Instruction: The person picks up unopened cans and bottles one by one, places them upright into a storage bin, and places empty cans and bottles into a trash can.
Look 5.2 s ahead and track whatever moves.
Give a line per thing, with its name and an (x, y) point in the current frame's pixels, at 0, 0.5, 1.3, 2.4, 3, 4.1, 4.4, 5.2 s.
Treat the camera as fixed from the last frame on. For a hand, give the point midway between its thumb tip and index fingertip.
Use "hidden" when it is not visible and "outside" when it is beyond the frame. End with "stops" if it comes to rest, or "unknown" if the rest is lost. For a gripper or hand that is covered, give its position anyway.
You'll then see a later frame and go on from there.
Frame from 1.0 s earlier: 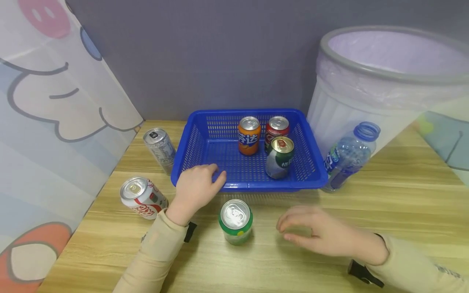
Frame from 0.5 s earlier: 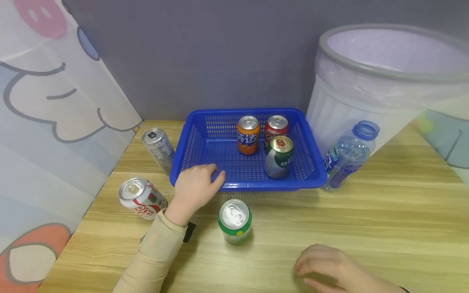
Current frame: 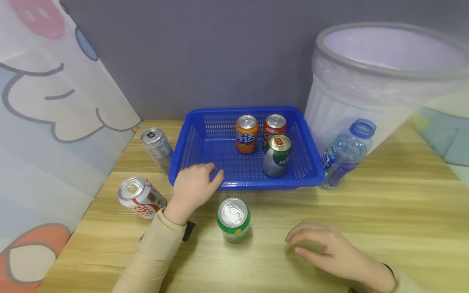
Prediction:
green Sprite can: (234, 221) (234, 221) (234, 221) (233, 219) (234, 218) (241, 212) (241, 211) (246, 199)
right hand: (293, 254) (262, 227) (233, 221) (223, 225) (224, 225) (230, 217) (231, 214) (237, 198)

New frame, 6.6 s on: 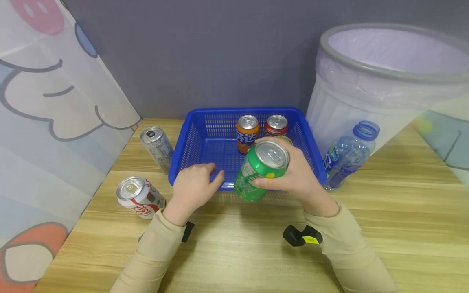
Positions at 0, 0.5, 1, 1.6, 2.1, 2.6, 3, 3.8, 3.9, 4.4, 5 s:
green Sprite can: (261, 172) (258, 162) (256, 158) (250, 162) (245, 162) (245, 161) (246, 162) stops
right hand: (254, 162) (256, 153) (250, 151) (240, 160) (238, 160) (241, 161) (243, 161) (244, 162) (244, 162) (244, 157) (245, 152)

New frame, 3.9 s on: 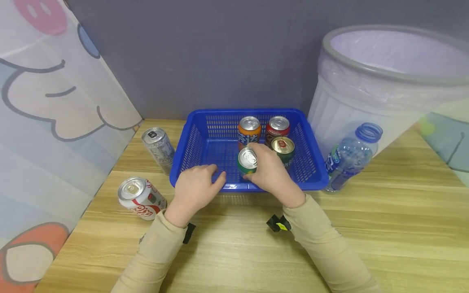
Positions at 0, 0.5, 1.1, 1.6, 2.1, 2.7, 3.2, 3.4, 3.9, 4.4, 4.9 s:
left hand: (218, 176) (218, 176) (218, 176) (218, 176) (218, 175) (218, 175) (218, 176) (218, 175) (218, 176) (204, 177) (157, 170)
right hand: (246, 164) (246, 159) (247, 153) (245, 153) (239, 158) (240, 173) (273, 175) (285, 178) (294, 185) stops

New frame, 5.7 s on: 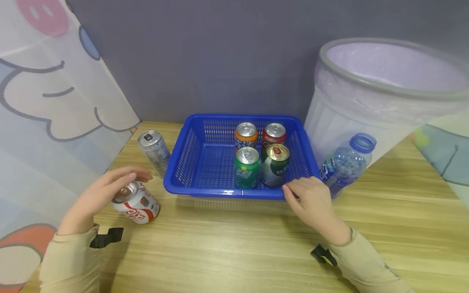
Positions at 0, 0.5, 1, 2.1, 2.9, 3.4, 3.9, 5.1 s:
white and red Diet Coke can: (137, 203) (137, 203) (136, 202) (136, 201) (143, 201) (137, 197) hidden (176, 169)
left hand: (135, 176) (132, 180) (130, 192) (131, 198) (139, 200) (131, 191) unknown

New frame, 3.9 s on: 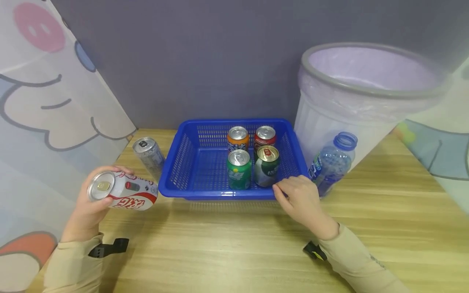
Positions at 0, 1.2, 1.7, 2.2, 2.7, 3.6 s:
white and red Diet Coke can: hidden (163, 171) (172, 167) (176, 153) (184, 135) (201, 120)

